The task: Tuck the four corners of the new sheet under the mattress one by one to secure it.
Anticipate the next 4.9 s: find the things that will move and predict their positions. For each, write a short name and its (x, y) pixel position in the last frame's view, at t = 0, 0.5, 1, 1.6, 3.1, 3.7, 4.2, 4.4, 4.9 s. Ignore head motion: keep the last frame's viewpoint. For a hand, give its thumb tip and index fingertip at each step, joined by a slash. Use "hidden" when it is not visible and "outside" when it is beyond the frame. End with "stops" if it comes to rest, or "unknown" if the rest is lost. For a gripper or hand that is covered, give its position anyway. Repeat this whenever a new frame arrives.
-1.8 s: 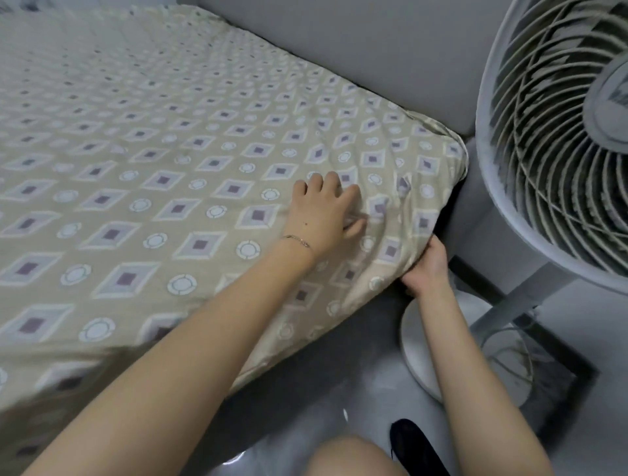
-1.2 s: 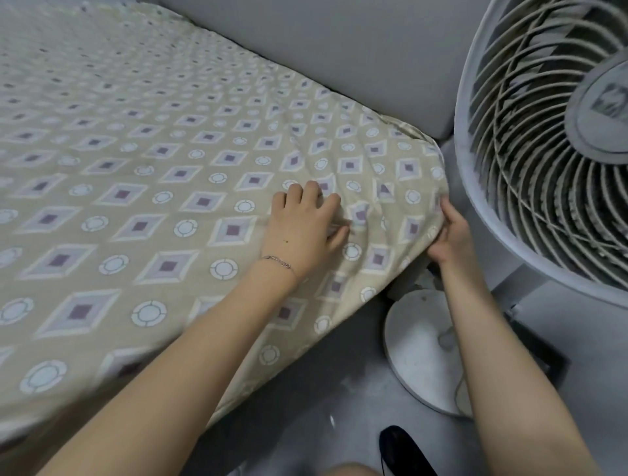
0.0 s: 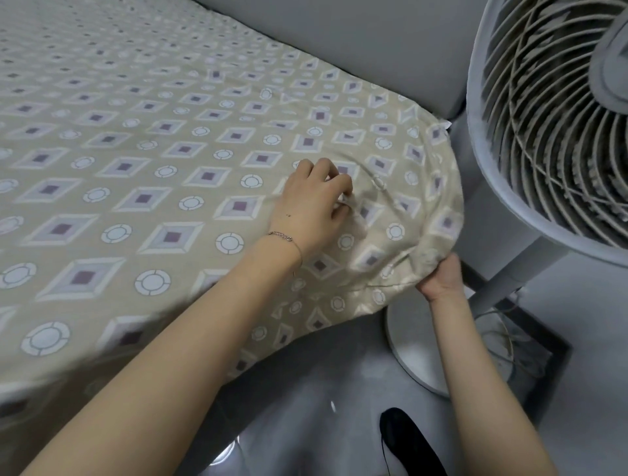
beige diamond-patterned bed sheet: (191, 162) (178, 161) (165, 166) (162, 180) (128, 189) (132, 191) (134, 200) (133, 204) (132, 197)
left hand: (341, 203)/(344, 194) (301, 227)/(304, 198) (224, 240)/(238, 245) (209, 256)/(231, 263) (222, 242)/(235, 262) (232, 259)/(208, 261) (176, 267)/(195, 274) (180, 262)/(194, 277) (186, 261)/(193, 277)
right hand: (425, 234)/(408, 220) (407, 282)/(410, 278) (372, 263)/(375, 271) (307, 297)/(299, 295) (306, 339)/(290, 318) (294, 340)/(291, 339) (280, 331)/(271, 319) (285, 330)/(275, 321) (290, 317)/(275, 313)

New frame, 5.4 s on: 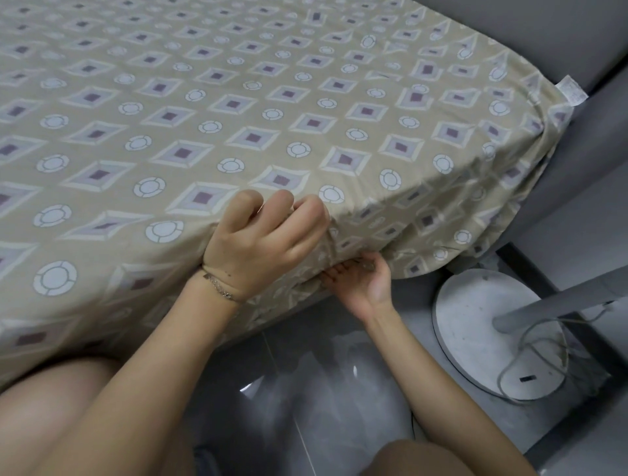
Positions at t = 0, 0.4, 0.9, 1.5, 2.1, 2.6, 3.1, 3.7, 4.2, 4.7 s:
beige diamond-patterned bed sheet: (245, 142) (233, 147) (202, 178) (148, 190) (147, 198) (139, 200) (131, 191) (144, 197) (145, 195) (201, 178)
left hand: (300, 195)/(294, 217) (301, 198)/(298, 220) (303, 220)/(285, 214) (144, 263)/(122, 267) (108, 279)/(146, 280) (119, 272)/(146, 279) (114, 265)/(140, 277) (101, 251)/(133, 266) (107, 252)/(137, 268) (254, 273)/(278, 240)
right hand: (354, 248)/(332, 238) (359, 292)/(348, 277) (310, 320)/(299, 305) (247, 302)/(249, 313) (251, 318)/(247, 309) (272, 321)/(257, 311) (277, 322)/(263, 314) (270, 313)/(257, 294) (261, 295)/(250, 275) (352, 289)/(345, 280)

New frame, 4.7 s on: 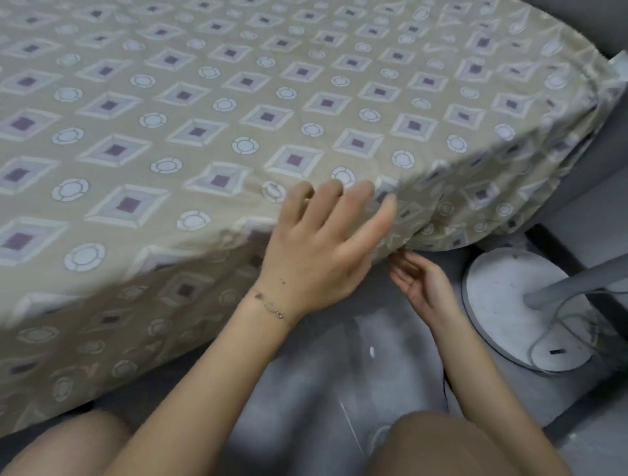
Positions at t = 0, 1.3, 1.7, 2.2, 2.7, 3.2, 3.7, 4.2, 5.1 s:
beige diamond-patterned bed sheet: (260, 147) (390, 94) (400, 95) (416, 95) (416, 97) (412, 100) (408, 102) (416, 96) (437, 85)
left hand: (351, 219)/(371, 191) (498, 122)/(498, 143) (511, 114)/(510, 134) (515, 106)/(514, 130) (508, 107)/(514, 127) (510, 103)/(512, 127) (544, 146)/(547, 112) (528, 106)/(528, 129) (559, 89)/(571, 106)
right hand: (402, 257)/(394, 249) (468, 214)/(463, 207) (492, 203)/(462, 205) (513, 173)/(462, 180) (487, 207)/(468, 203) (509, 183)/(470, 184) (523, 201)/(515, 193) (541, 187)/(517, 182) (556, 174)/(514, 174)

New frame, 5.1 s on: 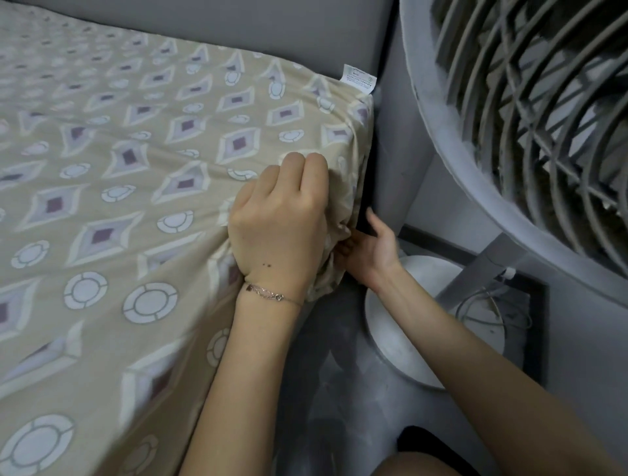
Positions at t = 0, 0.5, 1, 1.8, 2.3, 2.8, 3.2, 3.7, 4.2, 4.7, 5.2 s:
beige diamond-patterned bed sheet: (157, 206) (157, 214) (161, 220) (160, 208) (167, 208) (169, 211) (169, 213) (168, 213) (157, 219) (146, 220) (115, 230)
left hand: (283, 173)/(304, 195) (286, 189)/(306, 196) (287, 188)/(301, 195) (287, 195)/(298, 195) (292, 193)/(302, 193) (290, 198)/(299, 201) (283, 194)/(301, 203) (274, 190)/(301, 203) (283, 193)/(302, 210) (282, 189)/(291, 203) (282, 232)/(295, 198)
right hand: (368, 210)/(335, 221) (345, 237)/(341, 228) (358, 226)/(337, 224) (348, 216)/(323, 207) (345, 235)/(335, 233) (353, 229)/(346, 217) (344, 213)/(329, 209) (351, 181)/(342, 186) (363, 140)/(366, 166) (364, 118)/(361, 126) (357, 109)/(357, 104)

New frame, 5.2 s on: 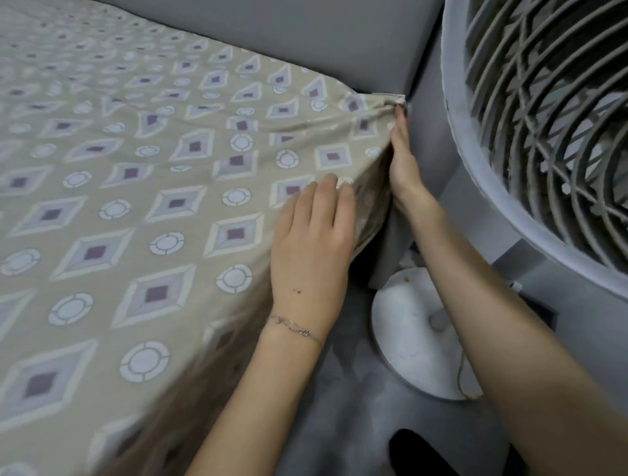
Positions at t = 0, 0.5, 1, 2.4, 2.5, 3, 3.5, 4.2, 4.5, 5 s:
beige diamond-patterned bed sheet: (172, 201) (104, 240) (52, 286) outside outside outside outside outside outside outside
left hand: (318, 216)/(331, 189) (281, 271)/(290, 237) (171, 351)/(181, 311) outside outside outside outside outside outside outside
right hand: (390, 122)/(390, 118) (326, 244)/(342, 246) (324, 284)/(311, 291) (219, 418)/(230, 439) (213, 432)/(217, 461) outside outside outside outside outside

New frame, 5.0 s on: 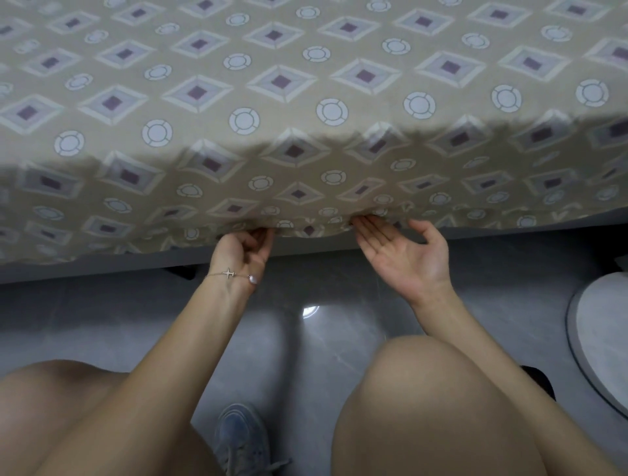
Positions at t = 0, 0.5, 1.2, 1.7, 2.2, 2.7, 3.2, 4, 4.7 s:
beige diamond-patterned bed sheet: (309, 118) (305, 104) (302, 101) (315, 104) (212, 99) (99, 125) (86, 129) (74, 139) outside
left hand: (259, 251)/(254, 213) (259, 250)/(256, 215) (254, 228)/(255, 214) (254, 219)/(256, 212) (110, 282)/(119, 270) (72, 252)/(73, 240) (83, 253)/(75, 236) (66, 244)/(68, 233) outside
right hand: (398, 220)/(366, 212) (396, 211)/(368, 197) (380, 214)/(365, 209) (401, 216)/(389, 213) (281, 239)/(271, 237) (169, 237)/(155, 235) (147, 236)/(166, 226) (167, 235)/(149, 233) outside

